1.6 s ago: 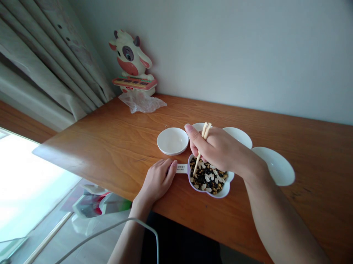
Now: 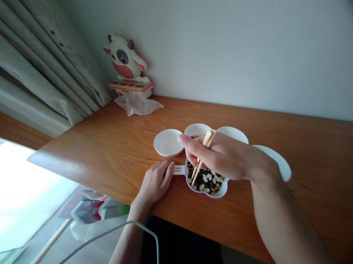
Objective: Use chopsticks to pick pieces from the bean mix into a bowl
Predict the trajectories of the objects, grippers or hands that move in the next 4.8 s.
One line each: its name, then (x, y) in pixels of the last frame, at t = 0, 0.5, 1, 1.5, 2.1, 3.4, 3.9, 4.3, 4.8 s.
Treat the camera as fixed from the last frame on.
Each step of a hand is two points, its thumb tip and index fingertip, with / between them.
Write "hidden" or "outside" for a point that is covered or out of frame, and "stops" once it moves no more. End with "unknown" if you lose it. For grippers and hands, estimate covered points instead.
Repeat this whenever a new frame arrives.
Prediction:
pair of wooden chopsticks: (202, 156) (193, 162) (197, 158) (195, 158) (193, 159) (193, 158) (194, 160) (191, 160) (194, 157)
right hand: (183, 140)/(200, 168) (171, 151)/(205, 174) (174, 145)/(203, 170) unknown

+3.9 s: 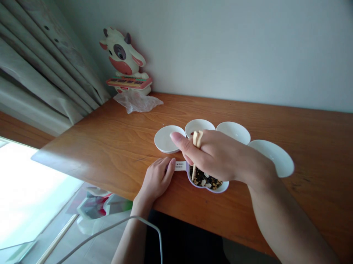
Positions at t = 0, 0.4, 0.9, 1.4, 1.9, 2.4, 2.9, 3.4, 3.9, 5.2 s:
pair of wooden chopsticks: (196, 155) (192, 155) (196, 151) (189, 154) (192, 152) (246, 112) (266, 104) (254, 206) (255, 209) (268, 167)
left hand: (175, 163)/(174, 170) (174, 163)/(174, 170) (175, 163)/(174, 170) (173, 164)/(173, 170) (175, 163)/(174, 170) (176, 162)/(173, 171) (175, 162)/(173, 172) (175, 163)/(173, 170) (173, 163)/(172, 170) (184, 157)/(183, 164)
right hand: (176, 136)/(203, 168) (170, 142)/(202, 168) (173, 134)/(203, 163) (174, 149)/(200, 173) (175, 137)/(199, 160) (232, 84)/(225, 127) (286, 59)/(239, 110) (293, 206)/(254, 198) (291, 214)/(262, 208) (279, 146)/(248, 167)

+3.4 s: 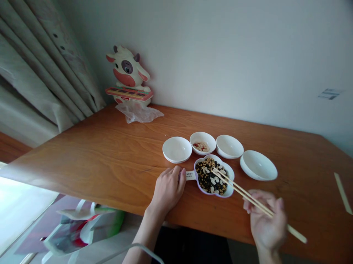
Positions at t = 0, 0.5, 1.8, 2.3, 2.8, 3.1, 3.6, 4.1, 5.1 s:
pair of wooden chopsticks: (256, 204) (257, 207) (265, 170) (267, 170) (271, 179) (267, 178) (271, 178) (267, 176) (256, 165)
pale peanut half: hidden hidden hidden hidden hidden hidden hidden (220, 171) (216, 153)
left hand: (185, 172)/(182, 179) (184, 172)/(182, 179) (194, 166)/(191, 173) (197, 171)/(198, 175) (189, 172)/(193, 169) (180, 171)/(184, 171) (195, 163)/(190, 175) (193, 168)/(191, 179) (192, 167)/(190, 178)
right hand: (284, 199)/(256, 197) (283, 207)/(262, 206) (271, 154)/(250, 172) (289, 157)/(251, 172) (290, 169)/(255, 181) (286, 167)/(254, 179) (281, 165)/(253, 178) (290, 166)/(254, 178) (298, 157)/(257, 167)

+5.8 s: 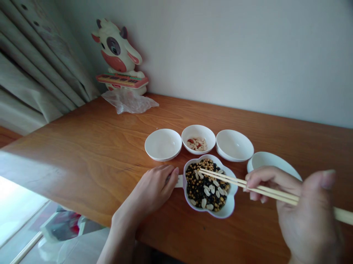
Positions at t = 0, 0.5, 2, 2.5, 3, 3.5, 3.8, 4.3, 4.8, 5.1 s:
pair of wooden chopsticks: (269, 192) (264, 189) (261, 189) (258, 188) (264, 179) (264, 187) (263, 187) (267, 180) (268, 178) (264, 190)
pale peanut half: hidden hidden (196, 174) (197, 172) (204, 145) hidden hidden hidden hidden hidden
right hand: (335, 179)/(251, 190) (293, 171)/(237, 185) (317, 174)/(244, 188) (269, 169)/(233, 185) (345, 180)/(259, 176) (314, 178)/(244, 183) (276, 168)/(239, 180) (333, 176)/(255, 172) (328, 173)/(254, 169) (331, 174)/(250, 191)

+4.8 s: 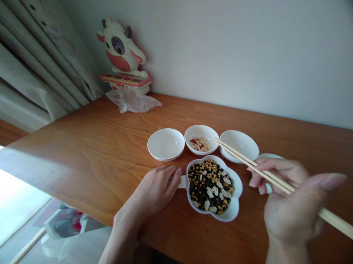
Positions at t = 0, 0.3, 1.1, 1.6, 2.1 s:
pair of wooden chopsticks: (277, 182) (272, 194) (272, 189) (276, 174) (271, 193)
right hand: (346, 178)/(261, 172) (349, 180)/(256, 195) (327, 169)/(256, 186) outside/(271, 169) (336, 183)/(252, 189)

